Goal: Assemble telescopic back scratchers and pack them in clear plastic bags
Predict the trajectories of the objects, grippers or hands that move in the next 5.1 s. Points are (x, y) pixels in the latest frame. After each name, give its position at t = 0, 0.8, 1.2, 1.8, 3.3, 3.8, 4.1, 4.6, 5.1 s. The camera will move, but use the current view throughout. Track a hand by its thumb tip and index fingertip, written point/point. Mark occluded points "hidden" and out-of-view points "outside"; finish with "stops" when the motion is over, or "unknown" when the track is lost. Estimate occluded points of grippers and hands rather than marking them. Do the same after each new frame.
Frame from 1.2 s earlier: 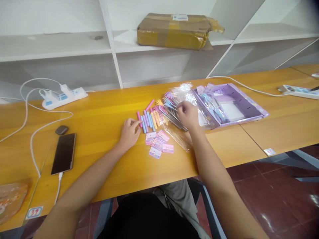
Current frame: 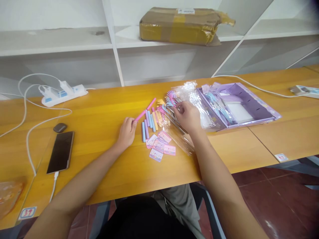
pink tube handle: (140, 116) (146, 120) (148, 123) (148, 123) (147, 123) stops
telescopic metal rod with pink claw: (179, 111) (182, 110) (176, 108) (176, 110) (173, 112) (171, 112) (171, 112) (169, 113) (169, 114)
left hand: (136, 121)/(136, 124) (143, 125)/(144, 126) (145, 127)/(146, 127) (144, 126)/(146, 127) (142, 125)/(143, 129) stops
right hand: (172, 107)/(176, 109) (196, 94)/(189, 106) (187, 96)/(181, 107) (187, 98)/(181, 109) (182, 101)/(173, 109) (179, 102)/(170, 111) (178, 103)/(169, 112) (178, 104)/(166, 113) (176, 105)/(166, 114)

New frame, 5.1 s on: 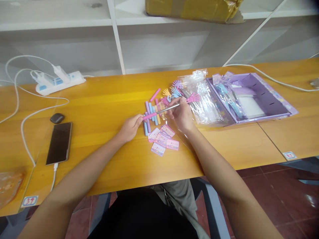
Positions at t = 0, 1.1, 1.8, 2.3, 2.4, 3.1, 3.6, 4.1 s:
pink tube handle: (148, 117) (147, 118) (144, 117) (138, 129) (140, 135) (88, 140) (86, 148) (122, 145)
telescopic metal rod with pink claw: (174, 106) (168, 110) (165, 105) (163, 125) (164, 131) (172, 134) (174, 141) (164, 141)
left hand: (144, 117)/(144, 123) (142, 117)/(144, 125) (144, 118)/(141, 123) (141, 131)/(135, 135) (143, 137)/(139, 138) (90, 139)/(87, 144) (89, 149)/(82, 155) (122, 144)/(118, 148)
right hand: (185, 95)/(171, 105) (173, 103)/(160, 111) (168, 111)/(165, 93) (180, 123)/(172, 119) (177, 128)/(170, 123) (259, 130)/(241, 126) (258, 136)/(244, 132) (201, 138)/(193, 140)

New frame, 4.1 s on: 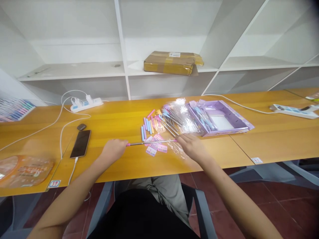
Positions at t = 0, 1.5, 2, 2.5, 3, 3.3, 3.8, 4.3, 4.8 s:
pink tube handle: (126, 145) hidden (100, 143) (132, 150) (134, 150) (135, 149) (100, 137) (97, 140) (125, 140)
telescopic metal rod with pink claw: (155, 142) (157, 143) (159, 144) (156, 148) (145, 149) (146, 149) (150, 138) (157, 142) (161, 138)
right hand: (179, 140)/(175, 142) (216, 141)/(210, 140) (215, 145)/(210, 144) (178, 148)/(173, 149) (151, 150)/(152, 149) (156, 148)/(154, 149) (198, 139)/(191, 139) (219, 144)/(213, 144) (200, 139)/(194, 138)

